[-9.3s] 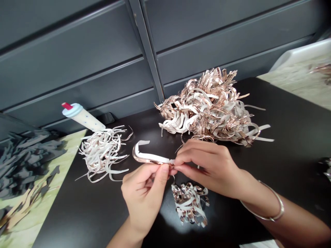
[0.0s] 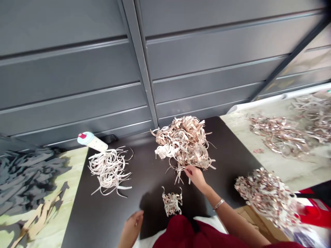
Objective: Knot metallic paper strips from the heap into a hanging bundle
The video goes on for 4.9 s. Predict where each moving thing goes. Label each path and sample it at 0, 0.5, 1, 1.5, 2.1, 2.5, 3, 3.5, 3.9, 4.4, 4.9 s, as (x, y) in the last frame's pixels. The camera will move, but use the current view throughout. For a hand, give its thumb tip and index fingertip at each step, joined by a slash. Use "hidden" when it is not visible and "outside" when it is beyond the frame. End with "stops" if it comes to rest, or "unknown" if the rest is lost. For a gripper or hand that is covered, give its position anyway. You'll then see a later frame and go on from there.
white and rose-gold metallic strip: (185, 170) (180, 204) (171, 208) (144, 222) outside outside outside outside outside outside outside
left hand: (143, 222)/(143, 221) (172, 189)/(175, 188) (163, 196)/(164, 189) (172, 220)/(172, 226) (168, 219)/(175, 234) (169, 227)/(178, 235) (168, 226)/(175, 243) (174, 238)/outside (174, 234)/outside (172, 221)/(175, 241) (185, 226)/(187, 247)
right hand: (186, 171)/(185, 173) (172, 196)/(172, 198) (182, 220)/(178, 217) (175, 219)/(168, 215) (174, 219)/(176, 228) (172, 216)/(174, 223) (175, 224)/(170, 230) (175, 226)/(181, 239) (178, 230)/(183, 240) (174, 213)/(178, 226) (186, 217)/(190, 229)

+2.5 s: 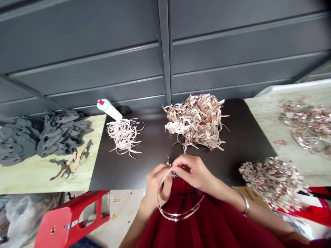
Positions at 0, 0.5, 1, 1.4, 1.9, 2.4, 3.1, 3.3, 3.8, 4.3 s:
white and rose-gold metallic strip: (164, 214) (166, 212) (172, 221) (173, 217) (166, 200) (182, 206) (147, 193) (167, 159) (165, 161) (170, 147)
left hand: (170, 172)/(177, 180) (169, 172)/(173, 184) (174, 179)/(175, 191) (174, 178)/(176, 188) (173, 170)/(173, 184) (184, 175)/(183, 189) (177, 179)/(180, 192) (178, 177)/(181, 189) (177, 177)/(185, 190) (173, 175)/(179, 172)
right hand: (174, 167)/(174, 172) (176, 171)/(171, 176) (176, 172)/(179, 183) (177, 175)/(181, 184) (176, 166)/(178, 176) (186, 171)/(187, 179) (177, 181)/(180, 185) (175, 181)/(179, 183) (180, 180)/(180, 183) (177, 181)/(176, 176)

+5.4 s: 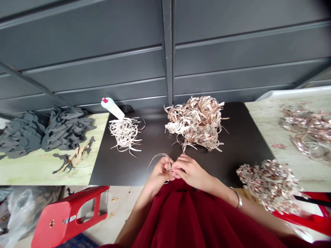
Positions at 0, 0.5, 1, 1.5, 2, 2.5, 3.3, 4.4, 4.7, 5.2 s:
white and rose-gold metallic strip: (165, 156) (167, 161) (166, 163) (171, 170) (165, 155) (162, 164) (168, 163) (164, 161) (167, 168) (165, 162)
left hand: (179, 174)/(172, 164) (173, 181)/(172, 170) (170, 173)/(172, 172) (173, 174)/(171, 176) (169, 173)/(172, 172) (176, 172)/(174, 164) (176, 169)/(175, 165) (168, 171)/(171, 173) (166, 176)/(169, 176) (165, 172)/(168, 172)
right hand: (175, 168)/(174, 174) (175, 172)/(173, 174) (176, 171)/(172, 175) (184, 167)/(184, 168) (166, 166)/(171, 170) (171, 166)/(172, 168) (178, 169)/(171, 165) (165, 169)/(170, 173) (174, 164)/(178, 169) (166, 167)/(170, 162)

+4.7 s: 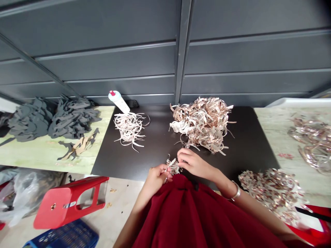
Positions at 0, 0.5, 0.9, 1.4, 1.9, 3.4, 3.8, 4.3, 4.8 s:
white and rose-gold metallic strip: (170, 165) (168, 160) (168, 164) (169, 165) (155, 161) (169, 160) (146, 152) (144, 154) (139, 161)
left hand: (168, 173)/(171, 173) (168, 169)/(170, 169) (174, 168)/(176, 164) (173, 167)/(174, 165) (163, 162)/(166, 167) (170, 166)/(174, 165) (167, 168)/(176, 164) (166, 170)/(176, 166) (164, 169)/(174, 164)
right hand: (177, 162)/(181, 167) (170, 164)/(174, 160) (171, 161)/(173, 166) (179, 159)/(182, 163) (182, 156)/(184, 159) (176, 154)/(173, 156) (180, 161)/(178, 168) (179, 164)/(182, 170) (176, 159)/(178, 165)

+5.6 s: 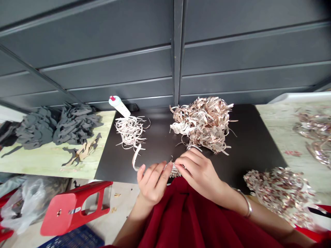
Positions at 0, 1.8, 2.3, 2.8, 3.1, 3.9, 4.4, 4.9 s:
white and rose-gold metallic strip: (138, 168) (156, 154) (162, 152) (171, 151) (171, 159) (171, 152) (166, 160) (168, 163)
left hand: (163, 172)/(172, 165) (145, 157)/(145, 155) (151, 160)/(150, 156) (165, 166)/(165, 163) (167, 169)/(169, 166) (174, 172)/(174, 162) (169, 170)/(169, 171) (172, 171)/(173, 176)
right hand: (178, 163)/(176, 171) (174, 173)/(173, 169) (173, 154)/(167, 156) (178, 140)/(181, 149) (174, 144)/(181, 157) (169, 161)/(175, 171) (171, 171)/(174, 181) (178, 164)/(178, 162)

